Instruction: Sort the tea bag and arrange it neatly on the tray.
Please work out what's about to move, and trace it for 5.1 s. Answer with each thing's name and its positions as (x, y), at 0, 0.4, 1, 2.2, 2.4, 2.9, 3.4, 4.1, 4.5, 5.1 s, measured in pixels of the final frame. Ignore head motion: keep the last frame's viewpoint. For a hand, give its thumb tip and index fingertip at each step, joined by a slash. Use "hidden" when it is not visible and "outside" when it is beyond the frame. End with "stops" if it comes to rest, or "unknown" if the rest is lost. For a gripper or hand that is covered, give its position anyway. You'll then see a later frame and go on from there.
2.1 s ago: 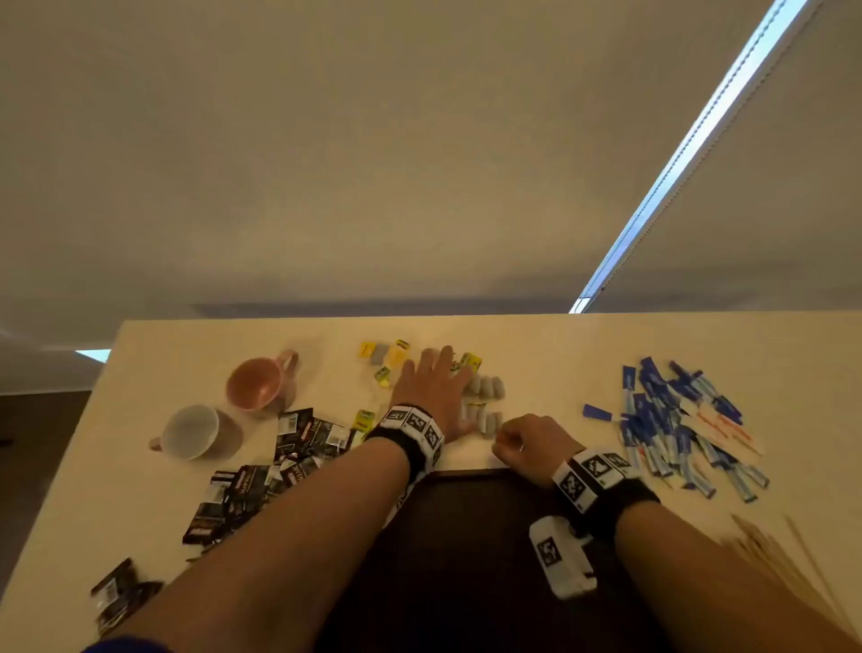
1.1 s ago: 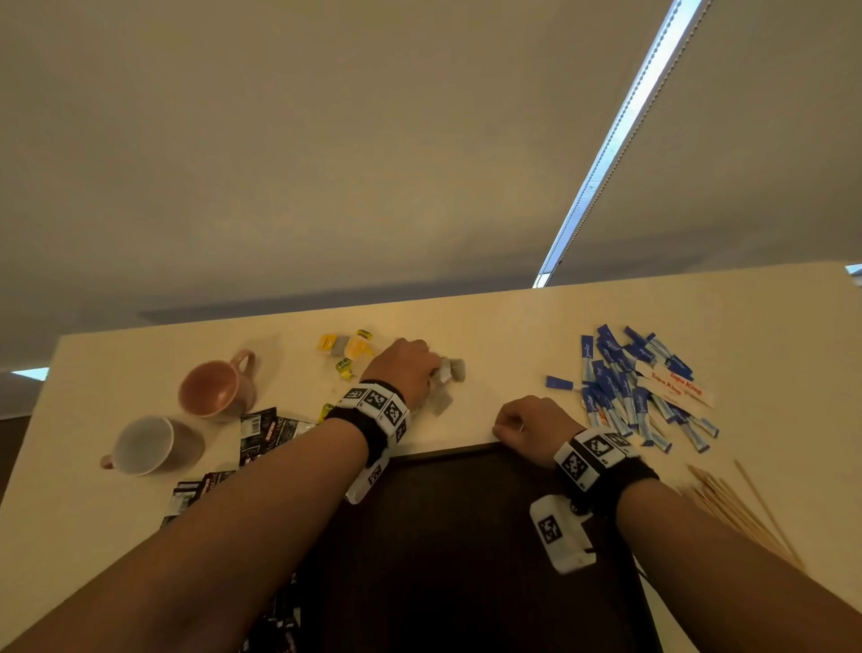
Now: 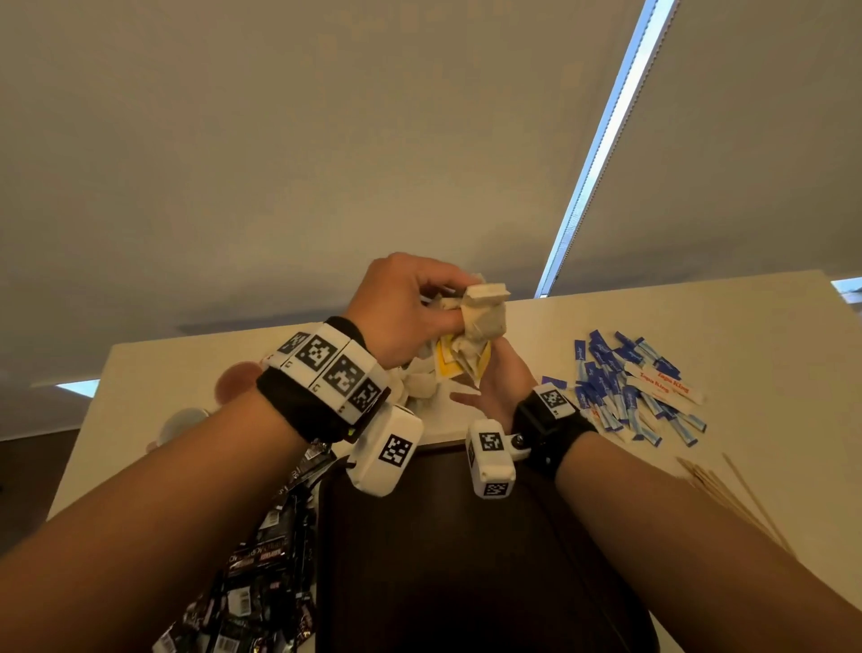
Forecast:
bunch of tea bags: (469, 330) (473, 330) (465, 376) (464, 375) (463, 374) (435, 391) (409, 426) (404, 476) (385, 484) (391, 474)
tea bag with yellow-green tag: hidden hidden hidden hidden hidden hidden hidden hidden (457, 464) (462, 501)
left hand: (482, 314)/(489, 288) (485, 314)/(491, 286) (467, 366)/(484, 351) (484, 409)/(473, 339) (481, 407)/(469, 339) (449, 385)/(450, 365) (426, 411)/(430, 395) (407, 457)/(424, 438) (398, 460)/(404, 447) (423, 477)/(424, 458)
right hand: (482, 329)/(451, 339) (483, 335)/(439, 342) (487, 323)/(434, 344) (479, 337)/(453, 356) (474, 335)/(438, 356) (454, 390)/(423, 389) (420, 422)/(446, 440) (447, 447)/(448, 434) (482, 450)/(469, 444) (475, 497)/(452, 477)

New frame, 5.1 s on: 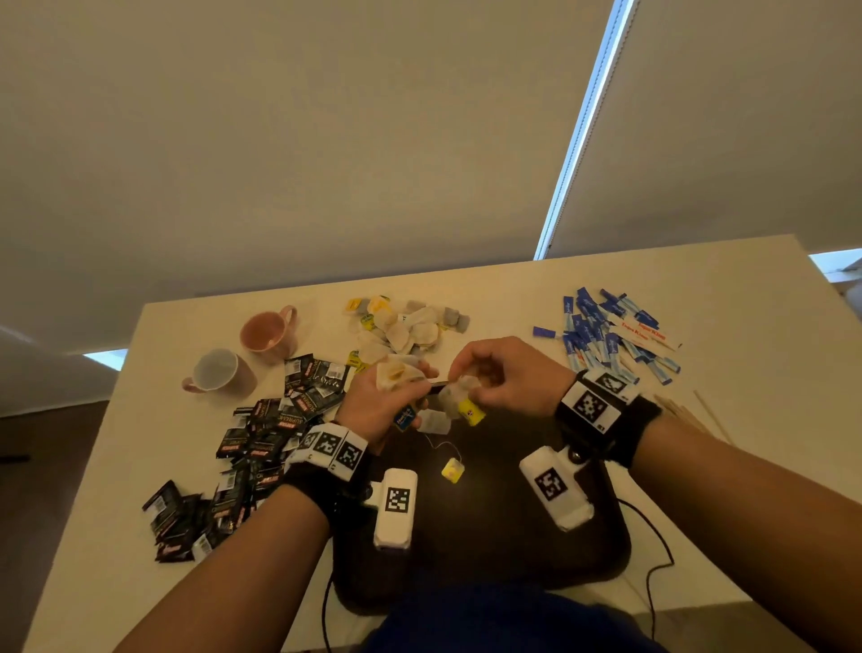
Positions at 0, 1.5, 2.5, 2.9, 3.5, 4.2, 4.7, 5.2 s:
bunch of tea bags: (400, 381) (385, 378) (369, 356) (381, 353) (375, 325) (369, 346) (373, 379) (365, 373)
tea bag with yellow-green tag: (459, 399) (411, 383) (415, 368) (407, 363) (410, 331) (410, 355) (399, 386) (392, 380)
left hand: (427, 383)/(427, 369) (411, 388)/(408, 375) (399, 361)/(392, 351) (406, 360)/(402, 354) (405, 331)/(400, 319) (402, 353)/(402, 342) (399, 388)/(392, 391) (394, 379)/(390, 377)
right hand: (470, 395)/(451, 379) (429, 368)/(426, 352) (429, 354)/(427, 355) (419, 359)/(418, 345) (408, 416)/(396, 412) (431, 384)/(424, 382) (419, 338)/(411, 328) (417, 378)/(412, 356)

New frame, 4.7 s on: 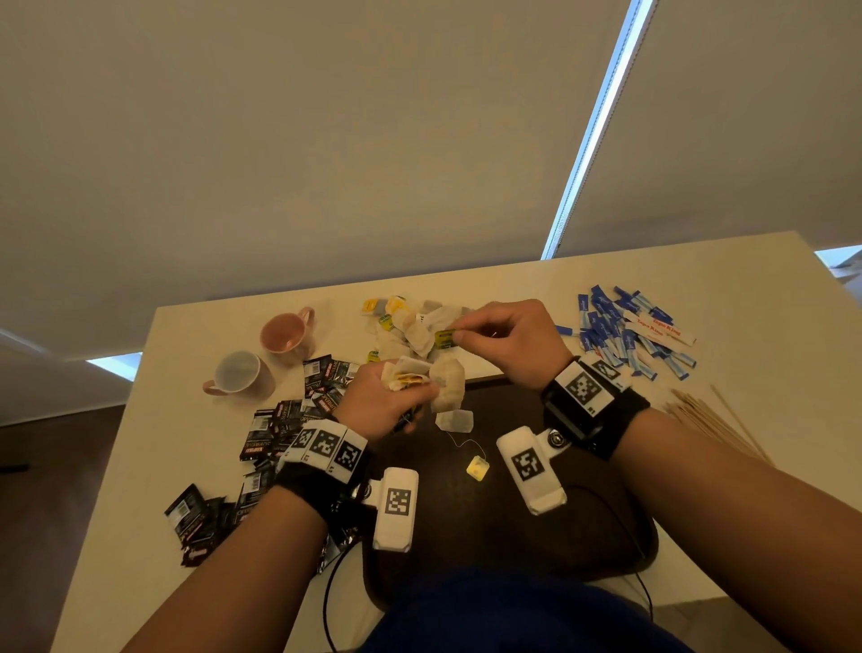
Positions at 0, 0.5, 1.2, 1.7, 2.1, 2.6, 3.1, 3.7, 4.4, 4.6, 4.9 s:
bunch of tea bags: (408, 377) (400, 371) (349, 370) (348, 371) (357, 384) (384, 402) (378, 407) (389, 375) (378, 358) (379, 353) (376, 349)
tea bag with yellow-green tag: (448, 381) (439, 375) (397, 392) (378, 398) (382, 395) hidden hidden hidden hidden hidden hidden
tea bag with yellow-green tag: (455, 420) (455, 420) (455, 420) (455, 420) (455, 420) (455, 420) (445, 419) (430, 380) (419, 369) (422, 365) (421, 359)
left hand: (434, 385)/(427, 389) (430, 376)/(425, 374) (373, 370)/(371, 365) (370, 373)/(368, 368) (380, 384)/(379, 378) (410, 408)/(408, 398) (404, 413)/(401, 403) (414, 379)/(413, 368) (406, 353)/(402, 356) (408, 349)/(405, 348) (407, 344)/(403, 344)
right hand: (457, 335)/(448, 325) (454, 374)/(446, 353) (408, 389)/(411, 386) (389, 395)/(393, 398) (441, 387)/(439, 383) (473, 446)/(479, 432) (453, 423)/(456, 417) (443, 380)/(433, 377) (422, 420)/(412, 426) (420, 423)/(407, 430) (436, 430)/(416, 429)

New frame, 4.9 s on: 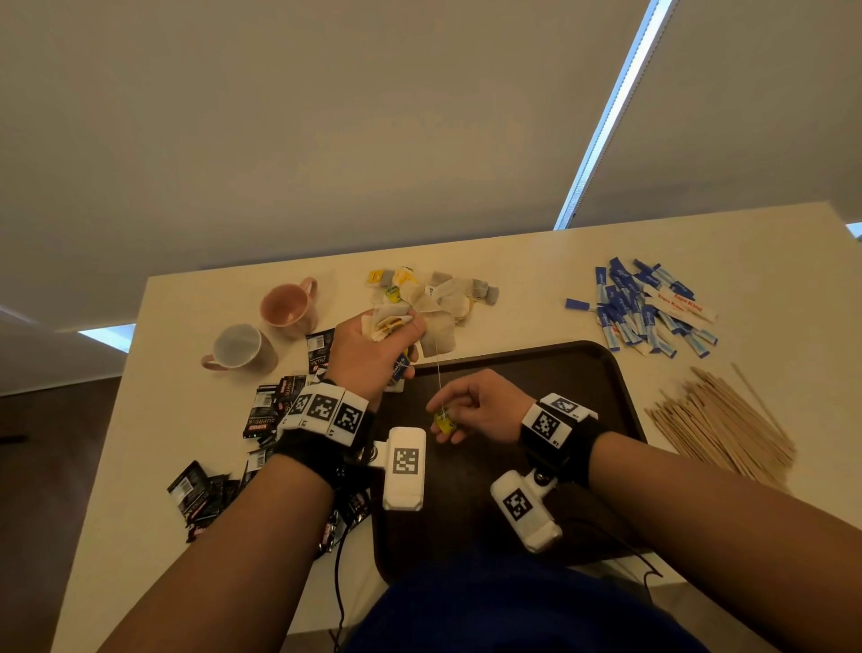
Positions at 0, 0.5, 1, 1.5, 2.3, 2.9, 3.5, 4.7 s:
bunch of tea bags: (389, 324) (391, 354) (394, 367) (387, 364) (347, 359) (356, 362) (383, 368) (395, 378)
tea bag with yellow-green tag: (436, 335) (439, 367) (434, 378) (427, 372) (393, 390) (392, 388) hidden hidden
left hand: (423, 319)/(418, 319) (421, 353)/(419, 353) (421, 369)/(417, 365) (416, 363)/(413, 362) (370, 356)/(371, 353) (380, 360)/(381, 357) (387, 329)/(399, 334) (397, 326)/(413, 352)
right hand: (451, 409)/(430, 408) (449, 343)/(446, 347) (440, 344)/(434, 338) (438, 367)/(435, 355) (398, 378)/(398, 377) (403, 378)/(404, 387) (405, 358)/(412, 358) (398, 367)/(398, 366)

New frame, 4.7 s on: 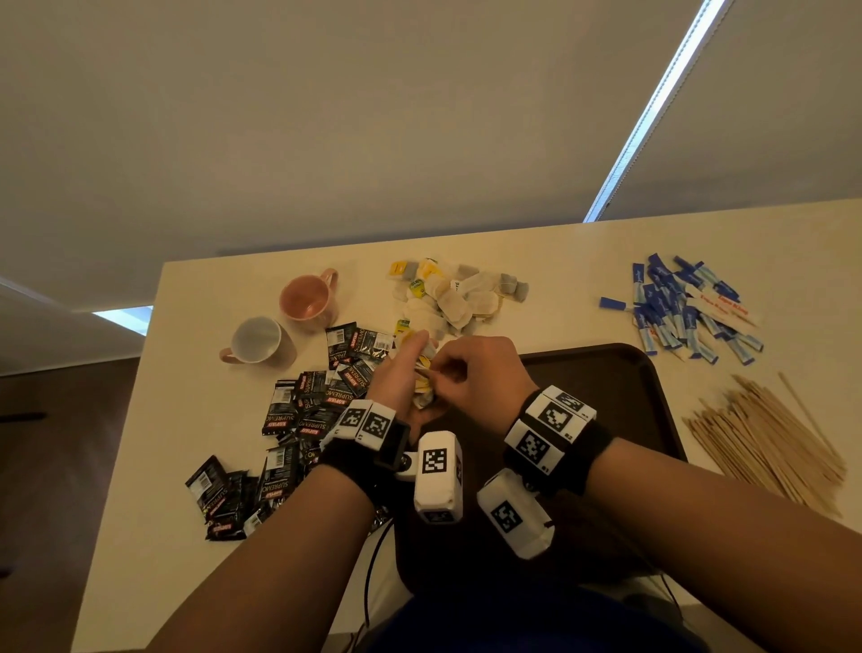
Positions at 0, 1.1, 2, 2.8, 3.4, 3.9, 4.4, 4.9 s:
bunch of tea bags: (423, 381) (395, 376) (410, 379) (420, 365) (413, 363) (407, 357) (394, 335) (392, 329)
tea bag with yellow tag: hidden (456, 362) (441, 371) stops
tea bag with yellow tag: hidden hidden hidden (449, 357) (451, 366) (446, 365) (434, 337) (438, 332)
left hand: (427, 326)/(440, 352) (391, 332)/(415, 358) (411, 340)/(427, 362) (453, 363)/(445, 360) (440, 358)/(432, 360) (432, 348)/(426, 359) (418, 326)/(417, 337) (421, 322)/(420, 330)
right hand: (430, 374)/(429, 372) (463, 355)/(461, 343) (434, 345)/(437, 341) (452, 341)/(453, 340) (451, 347)/(450, 346) (451, 353)/(450, 345) (468, 387)/(464, 387) (458, 406)/(458, 393)

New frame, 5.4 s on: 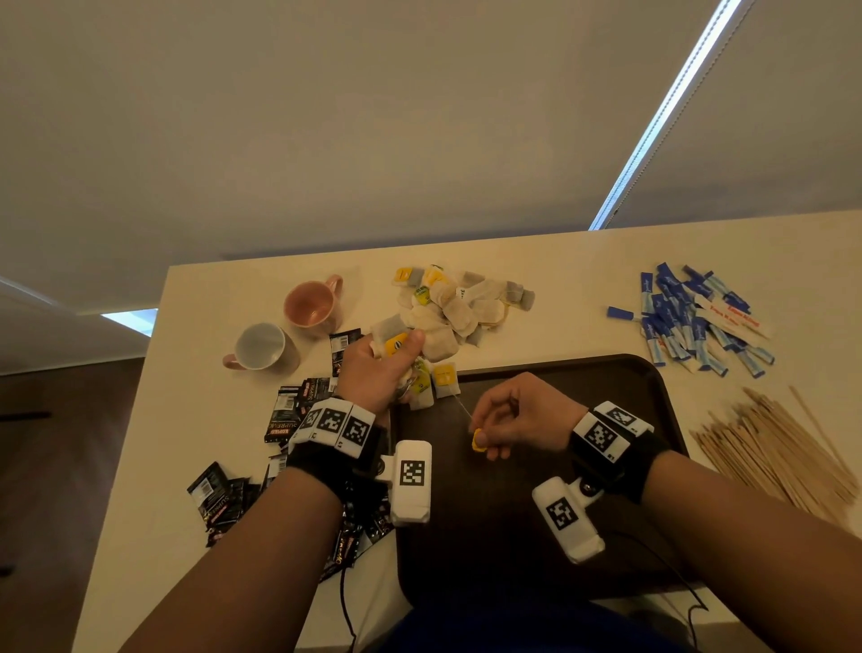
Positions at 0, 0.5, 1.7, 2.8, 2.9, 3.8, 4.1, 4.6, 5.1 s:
bunch of tea bags: (393, 338) (404, 339) (419, 373) (396, 374) (401, 372) (410, 383) (405, 388) (395, 391) (396, 392)
tea bag with yellow tag: (439, 343) (450, 348) (458, 390) (446, 384) stops
tea bag with yellow tag: hidden hidden hidden hidden hidden (449, 367) (473, 383) (454, 395) (450, 403)
left hand: (419, 330)/(419, 340) (430, 328)/(430, 343) (444, 367)/(444, 379) (419, 365)/(423, 380) (422, 365)/(424, 379) (436, 368)/(436, 369) (421, 363)/(426, 365) (407, 366)/(418, 370) (409, 367)/(419, 371)
right hand: (477, 437)/(471, 430) (462, 419)/(460, 419) (460, 374)/(454, 368) (445, 366)/(448, 357) (439, 353)/(441, 351) (454, 363)/(460, 359) (478, 383)/(479, 379) (460, 398)/(466, 397) (461, 393)/(469, 397)

